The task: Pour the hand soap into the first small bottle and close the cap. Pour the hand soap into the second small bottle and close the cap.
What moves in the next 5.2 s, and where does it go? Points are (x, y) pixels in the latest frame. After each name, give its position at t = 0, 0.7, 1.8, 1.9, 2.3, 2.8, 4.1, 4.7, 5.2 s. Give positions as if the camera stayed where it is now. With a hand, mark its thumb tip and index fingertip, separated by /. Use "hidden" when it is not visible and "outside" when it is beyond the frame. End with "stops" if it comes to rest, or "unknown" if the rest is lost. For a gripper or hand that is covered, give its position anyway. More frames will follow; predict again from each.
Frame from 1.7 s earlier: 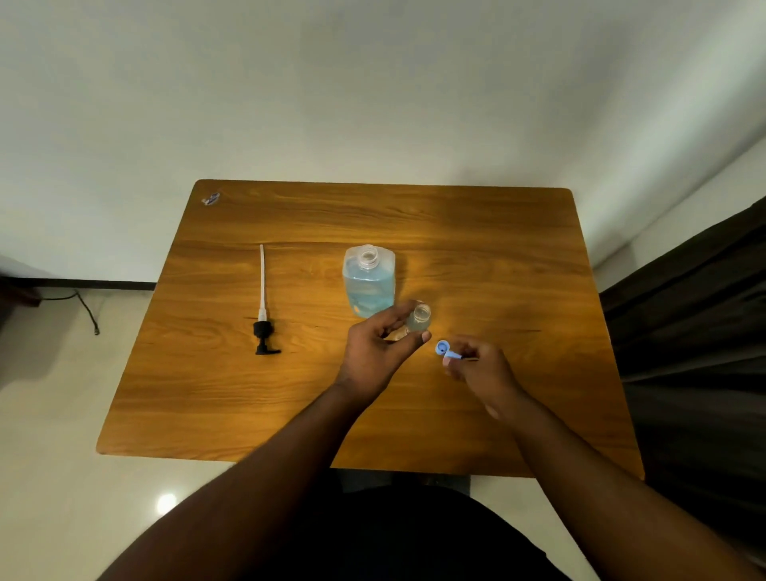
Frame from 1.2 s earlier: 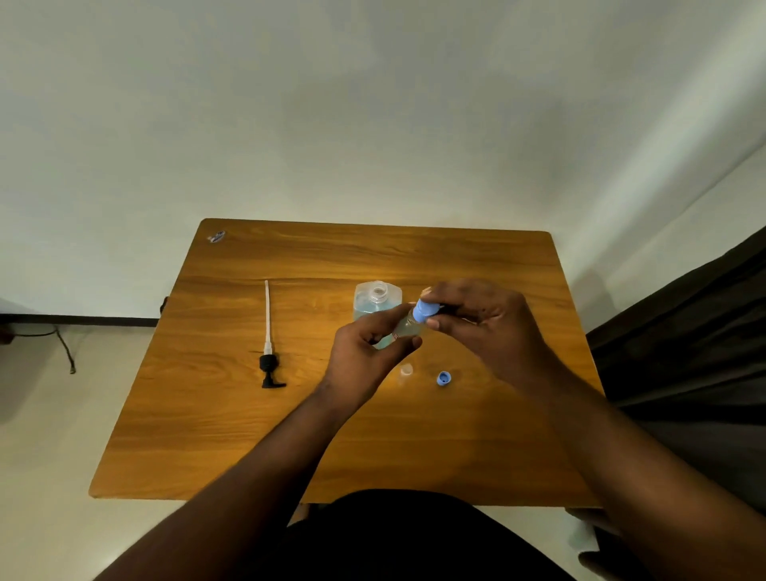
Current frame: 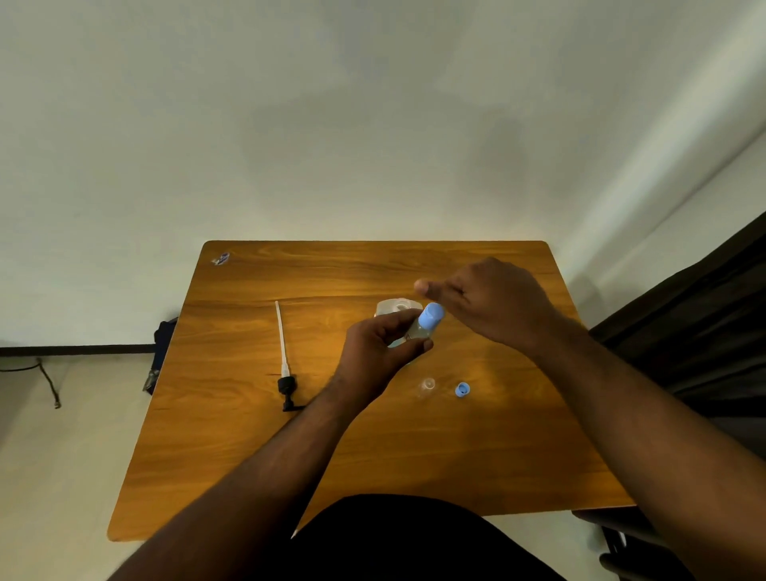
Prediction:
large clear bottle of blue hand soap: (395, 309) (395, 309) (395, 309) (395, 309) (395, 309) (395, 309) (389, 337) (414, 331) (430, 300)
small clear bottle: (419, 329) (442, 333) (470, 311) (468, 313) (467, 314) (468, 313) (468, 313) hidden hidden
small clear bottle: (427, 388) (427, 388) (427, 388) (427, 388) (427, 388) (427, 388) (325, 346) (352, 312) (373, 309)
small blue cap: (431, 315) (456, 319) (480, 299) (477, 300) (476, 301) (476, 300) (476, 300) (476, 300) hidden
left hand: (427, 343)/(420, 311) (450, 345)/(449, 322) (460, 341)/(446, 309) (458, 343)/(444, 316) (460, 350)/(444, 318) (434, 407)/(417, 375) (338, 357)/(328, 333) (361, 327)/(356, 298) (383, 324)/(377, 288)
right hand: (418, 289)/(454, 311) (458, 328)/(451, 310) (477, 306)/(476, 298) (473, 309)/(473, 297) (471, 311)/(471, 289) (467, 377)/(464, 359) (375, 353)/(398, 313) (391, 348)/(420, 287) (424, 337)/(434, 269)

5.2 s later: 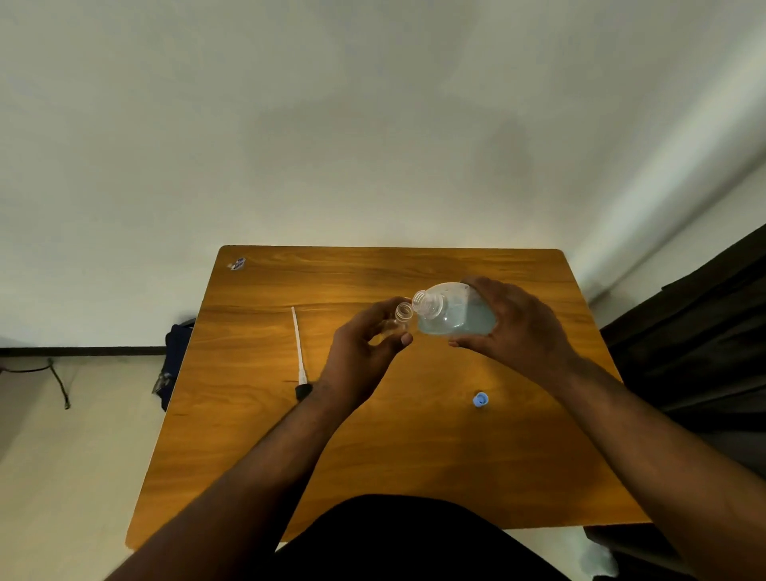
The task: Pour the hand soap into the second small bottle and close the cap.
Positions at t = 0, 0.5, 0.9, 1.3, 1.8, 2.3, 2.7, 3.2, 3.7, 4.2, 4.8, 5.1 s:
small clear bottle: (400, 320) (403, 322) (404, 324) (402, 326) (403, 324) (404, 326) (402, 327) (405, 330) (408, 332) (409, 336) stops
left hand: (410, 336)/(404, 299) (409, 340)/(408, 300) (413, 341)/(411, 299) (410, 343)/(410, 304) (412, 340)/(410, 302) (413, 343)/(411, 303) (412, 344)/(410, 303) (416, 345)/(414, 304) (418, 347)/(416, 306) (419, 350)/(415, 308) (423, 354)/(418, 312) (423, 352)/(422, 311)
right hand: (451, 349)/(462, 280) (462, 346)/(465, 279) (468, 337)/(466, 274) (470, 333)/(463, 273) (472, 328)/(464, 269) (474, 328)/(463, 270) (473, 329)/(462, 271) (480, 331)/(467, 272) stops

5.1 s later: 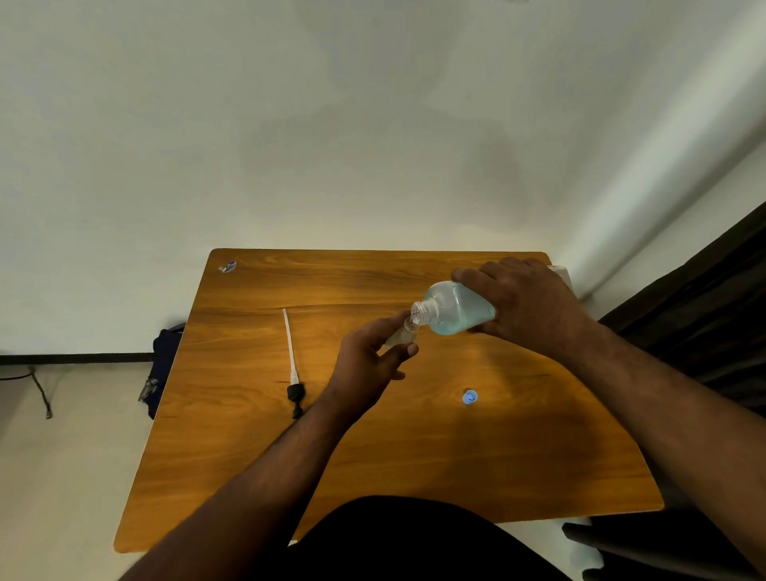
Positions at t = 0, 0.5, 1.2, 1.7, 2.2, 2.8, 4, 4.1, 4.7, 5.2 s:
large clear bottle of blue hand soap: (461, 308) (462, 307) (462, 307) (464, 311) (454, 323) (418, 338) stops
small clear bottle: (401, 335) (403, 333) (403, 334) (403, 335) (396, 336) (392, 347) (427, 370) (427, 367) (445, 359) (441, 357)
small blue cap: (469, 397) (469, 397) (469, 397) (469, 397) (469, 397) (469, 397) (460, 390) (472, 371) (466, 344) (455, 344)
left hand: (413, 347)/(411, 307) (416, 345)/(414, 304) (414, 346)/(412, 303) (416, 347)/(413, 305) (408, 350)/(401, 313) (399, 360)/(399, 335) (431, 385)/(421, 358) (430, 383)/(421, 356) (447, 373)/(443, 342) (448, 372)/(448, 348)
right hand: (470, 330)/(460, 274) (472, 329)/(460, 272) (471, 328)/(458, 271) (470, 335)/(462, 276) (433, 338)/(460, 277) (403, 356)/(423, 314) (458, 393)/(459, 379) (467, 382)/(466, 361) (465, 353)/(444, 333) (441, 354)/(454, 340)

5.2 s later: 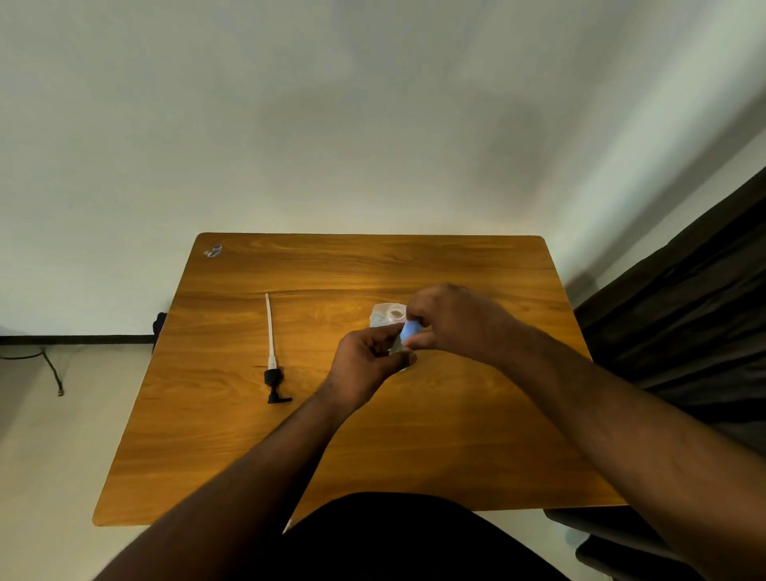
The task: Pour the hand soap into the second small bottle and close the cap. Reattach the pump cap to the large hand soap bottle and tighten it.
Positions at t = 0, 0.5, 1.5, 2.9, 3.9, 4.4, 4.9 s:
large clear bottle of blue hand soap: (387, 316) (387, 316) (387, 316) (387, 316) (387, 316) (387, 316) (398, 333)
black pump cap with white tube: (273, 370) (273, 370) (273, 370) (273, 370) (303, 266) (447, 229) (448, 225)
small clear bottle: (400, 344) (411, 335) (451, 334) (462, 324) stops
small blue cap: (410, 331) (423, 321) (462, 320) (468, 315) stops
left hand: (410, 359)/(413, 335) (420, 349)/(422, 327) (460, 341)/(459, 318) (308, 403)/(310, 386) (277, 385)/(275, 361) (386, 345)/(362, 299) (394, 337)/(373, 297)
right hand: (399, 340)/(415, 326) (418, 329)/(419, 320) (456, 317)/(463, 313) (353, 372)/(354, 375) (296, 277)/(300, 256) (443, 236)/(443, 215) (445, 229)/(446, 207)

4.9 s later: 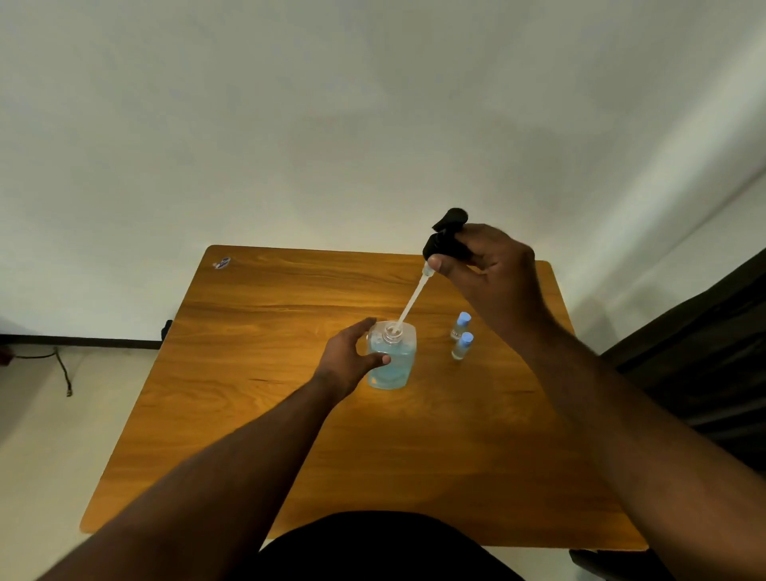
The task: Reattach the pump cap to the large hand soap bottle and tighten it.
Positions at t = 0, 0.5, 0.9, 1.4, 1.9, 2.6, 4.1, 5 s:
large clear bottle of blue hand soap: (393, 355) (391, 359) (391, 360) (390, 361) (390, 361) (391, 358) (392, 360) (261, 296)
black pump cap with white tube: (439, 252) (394, 318) (394, 320) (393, 319) (394, 321) (396, 321) (396, 320) (250, 260)
left hand: (388, 359)/(370, 317) (388, 363)/(375, 323) (386, 362)/(377, 324) (388, 359)/(374, 320) (388, 359)/(374, 322) (387, 358)/(373, 321) (393, 361)/(382, 322) (252, 300)/(246, 263)
right hand: (436, 256)/(437, 234) (395, 338)/(385, 317) (385, 341)/(396, 320) (387, 340)/(394, 316) (390, 342)/(401, 323) (384, 340)/(396, 320) (380, 335)/(387, 321) (290, 299)/(290, 286)

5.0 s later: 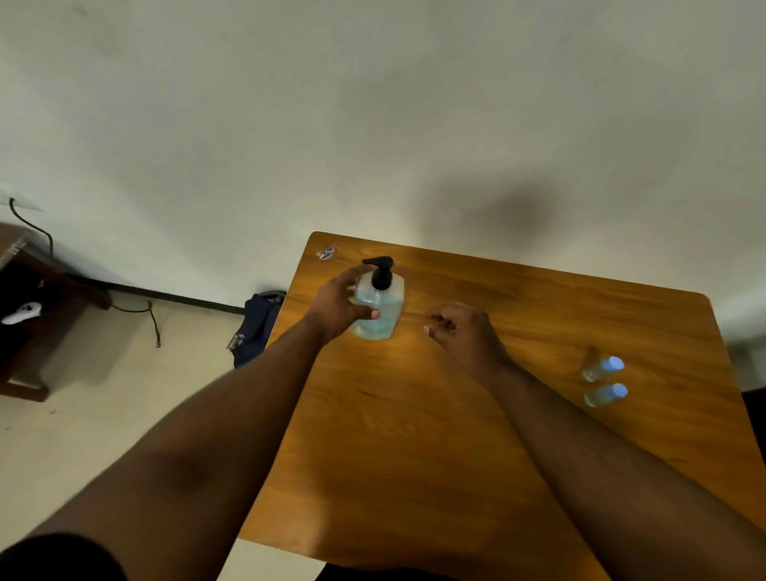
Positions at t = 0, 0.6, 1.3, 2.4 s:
large clear bottle of blue hand soap: (378, 307) (355, 305) stops
black pump cap with white tube: (381, 272) (350, 271) (350, 271) hidden
small clear bottle: (595, 373) (594, 373) (593, 374) (560, 302)
small clear bottle: (598, 397) (596, 400) (593, 403) (587, 312)
small blue cap: (613, 364) (613, 364) (606, 366) (567, 291)
small blue cap: (616, 392) (616, 392) (599, 393) (594, 301)
left hand: (380, 318)/(372, 273) (436, 395)/(422, 363) (577, 384)/(594, 358) (564, 309)/(552, 287)
right hand: (426, 327)/(425, 309) (535, 364)/(536, 349) (587, 406)/(596, 394) (584, 320)/(589, 309)

